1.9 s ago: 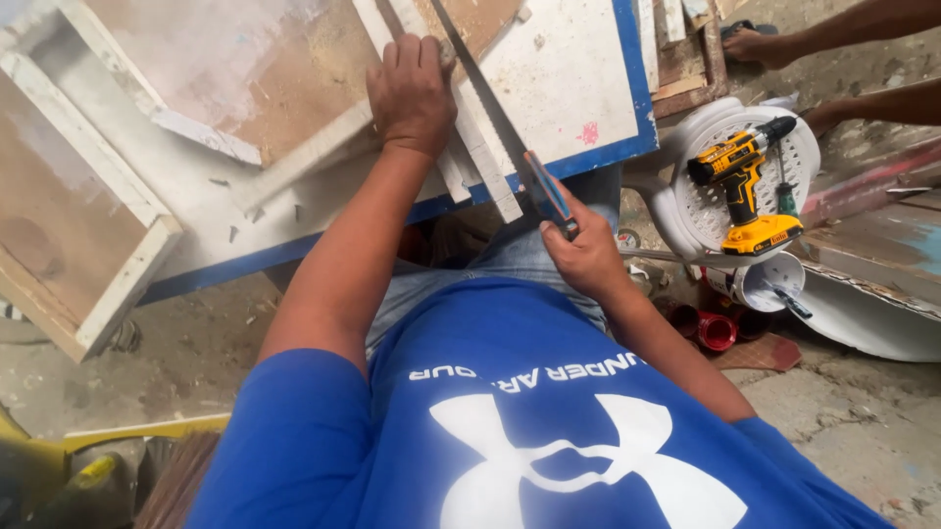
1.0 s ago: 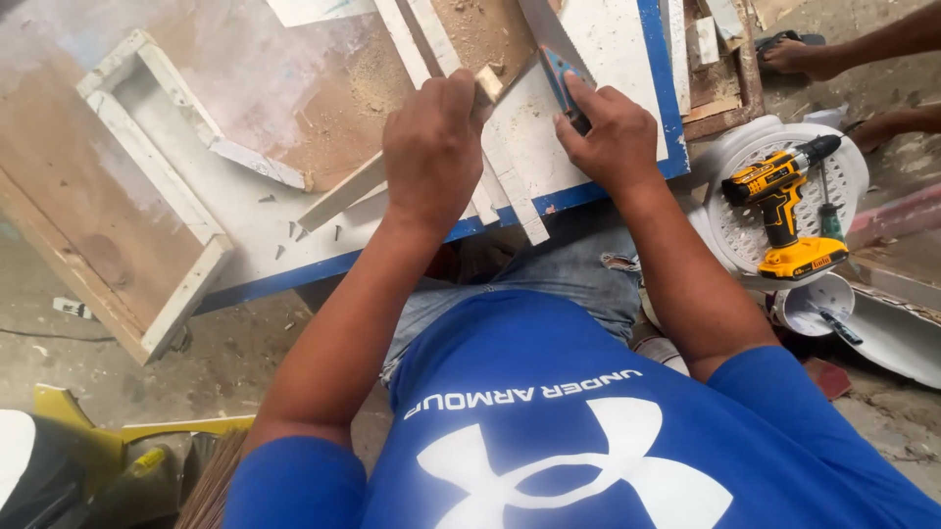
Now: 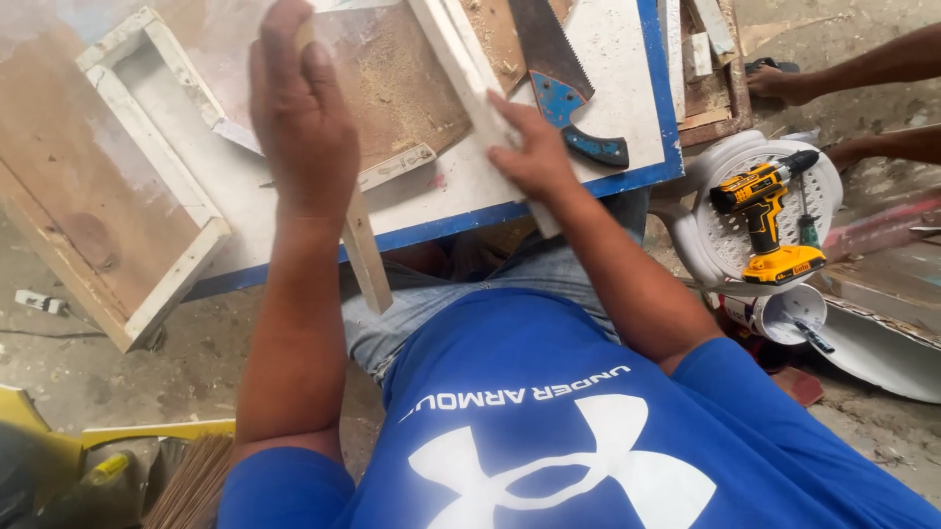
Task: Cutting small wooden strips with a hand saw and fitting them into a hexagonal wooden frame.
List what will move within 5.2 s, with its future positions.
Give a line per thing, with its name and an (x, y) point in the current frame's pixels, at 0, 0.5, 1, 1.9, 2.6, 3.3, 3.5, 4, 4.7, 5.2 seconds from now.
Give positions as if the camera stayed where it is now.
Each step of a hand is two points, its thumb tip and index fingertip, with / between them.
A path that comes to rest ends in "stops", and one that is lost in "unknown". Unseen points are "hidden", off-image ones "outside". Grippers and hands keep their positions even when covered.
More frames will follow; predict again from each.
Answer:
hand saw with blue handle: (556, 81) (556, 81) (552, 82) (577, 37) stops
long white-painted wooden strip: (344, 184) (330, 137) (395, 148) (469, 164) (474, 108) (527, 109) (530, 110) (531, 109) (539, 76) (521, 74)
short white wooden strip: (394, 165) (394, 165) (394, 165) (379, 167) (341, 228) (378, 154) stops
bunch of long white wooden slats: (485, 106) (688, 47) (671, 75) stops
left hand: (302, 48)/(301, 9) (200, 79)/(185, 62) (277, 95)/(267, 76) (386, 179)/(334, 147) (330, 239)/(320, 230) (371, 171)/(369, 150) (362, 185)/(349, 114) (343, 180)/(333, 156) (328, 179)/(330, 165) (317, 181)/(324, 168)
right hand: (493, 147)/(490, 90) (682, 64)/(704, 6) (551, 156)/(575, 94) (495, 206)/(483, 166) (455, 113)/(470, 109) (525, 114)/(509, 102) (533, 116)/(506, 95) (523, 116)/(505, 92) (529, 100)/(501, 71) (496, 101)/(476, 98)

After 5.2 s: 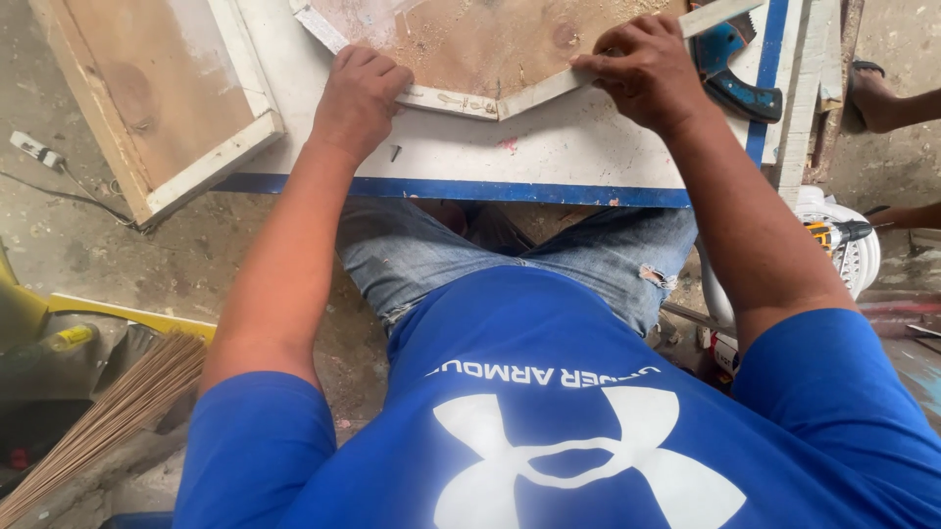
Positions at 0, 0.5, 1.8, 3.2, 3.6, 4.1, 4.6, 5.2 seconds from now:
hand saw with blue handle: (720, 41) (720, 41) (769, 30) stops
left hand: (382, 105)/(396, 92) (489, 140)/(486, 86) (498, 121)/(489, 108) (492, 127)/(488, 109) (493, 127)/(486, 113) (490, 133)/(488, 108) (488, 122)/(488, 107) (493, 125)/(488, 107)
right hand: (591, 76)/(574, 66) (588, 72)/(569, 64) (758, 61)/(778, 15) (603, 85)/(598, 49) (604, 84)/(597, 49) (603, 85)/(598, 50) (621, 86)/(602, 45) (618, 83)/(599, 48)

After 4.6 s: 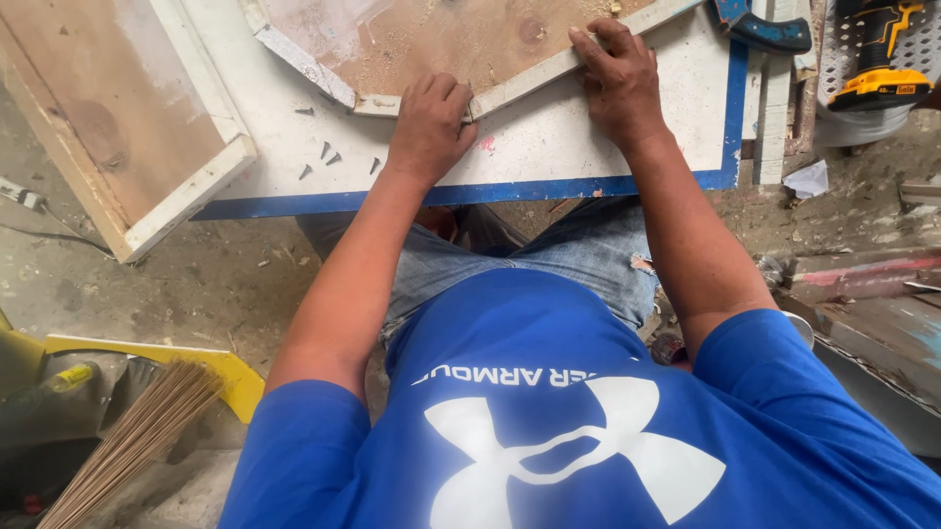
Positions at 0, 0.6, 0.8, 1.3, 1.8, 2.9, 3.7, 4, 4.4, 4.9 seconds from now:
left hand: (464, 123)/(461, 108) (469, 126)/(462, 108) (469, 128)/(461, 111) (476, 128)/(464, 109) (482, 131)/(468, 103) (479, 121)/(465, 103) stops
right hand: (595, 73)/(571, 34) (591, 71)/(569, 38) (591, 73)/(569, 40) (590, 70)/(570, 39) (590, 72)/(570, 37) (597, 72)/(571, 29) (593, 95)/(593, 76) (588, 95)/(587, 83) stops

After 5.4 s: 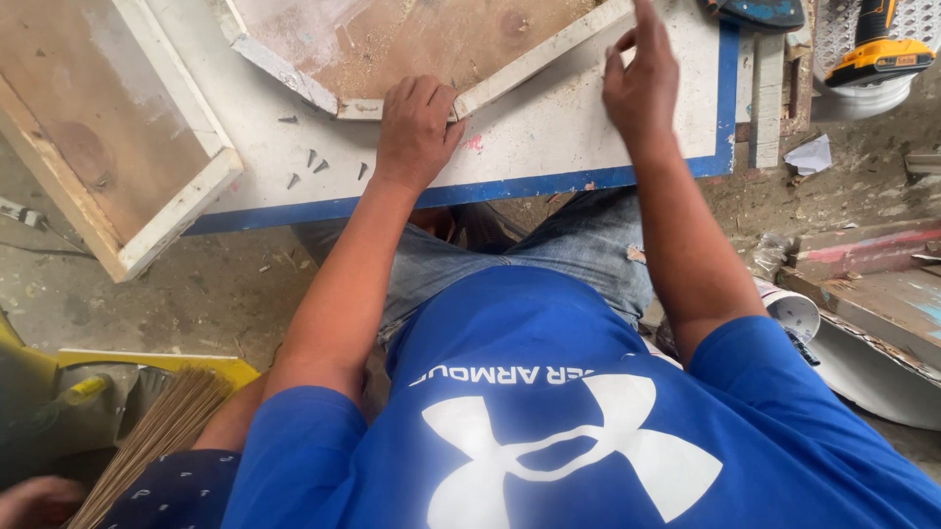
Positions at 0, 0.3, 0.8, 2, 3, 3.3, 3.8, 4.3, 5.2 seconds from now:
right hand: (616, 52)/outside (630, 23)/outside (622, 11)/(615, 5) (630, 25)/outside (627, 26)/outside (628, 28)/outside (627, 29)/(614, 2) (626, 28)/outside (613, 42)/outside

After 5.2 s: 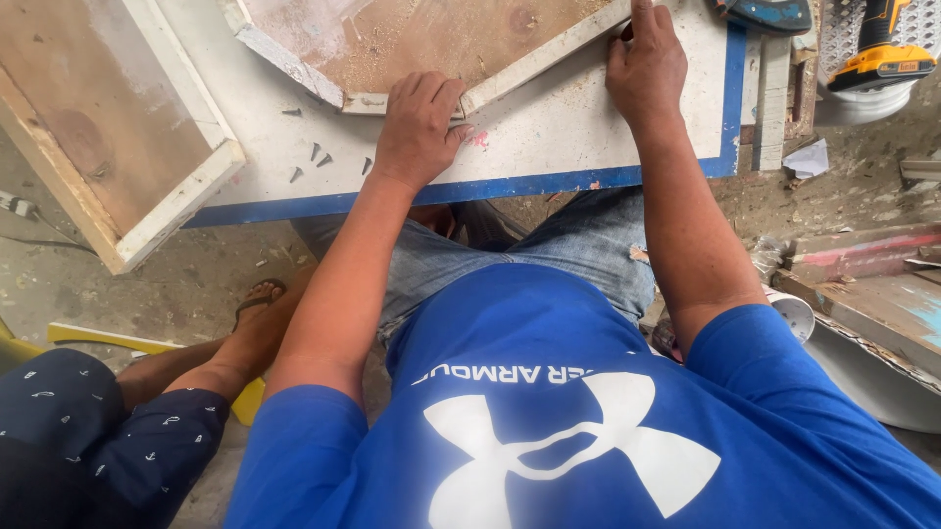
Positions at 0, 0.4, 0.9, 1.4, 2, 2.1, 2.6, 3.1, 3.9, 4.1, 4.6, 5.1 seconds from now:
left hand: (474, 131)/(460, 96) (472, 133)/(461, 94) (330, 91)/(359, 49) (346, 121)/(342, 99) (355, 118)/(344, 92) (358, 119)/(346, 94) (358, 127)/(344, 71) (355, 115)/(335, 90) (440, 135)/(429, 77) (462, 136)/(460, 91) (460, 122)/(450, 100) (463, 121)/(452, 99)
right hand: (620, 40)/outside (618, 41)/outside (619, 38)/(619, 8) (452, 119)/(455, 85) (450, 122)/(451, 99) (451, 122)/(452, 99) (451, 122)/(451, 101) (450, 121)/(451, 99) (493, 119)/(491, 45) (526, 93)/(524, 37) (529, 83)/(524, 53) (530, 83)/(526, 58)

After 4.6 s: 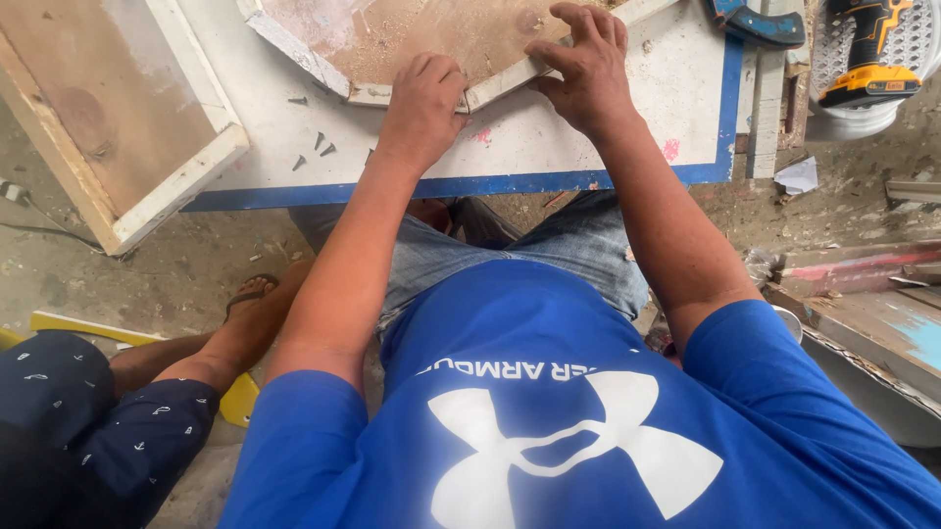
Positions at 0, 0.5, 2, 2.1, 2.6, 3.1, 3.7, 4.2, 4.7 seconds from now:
right hand: (534, 83)/(531, 53) (534, 83)/(532, 58) (606, 43)/(588, 12) (608, 42)/(587, 13) (590, 94)/(587, 66) (578, 115)/(578, 95) stops

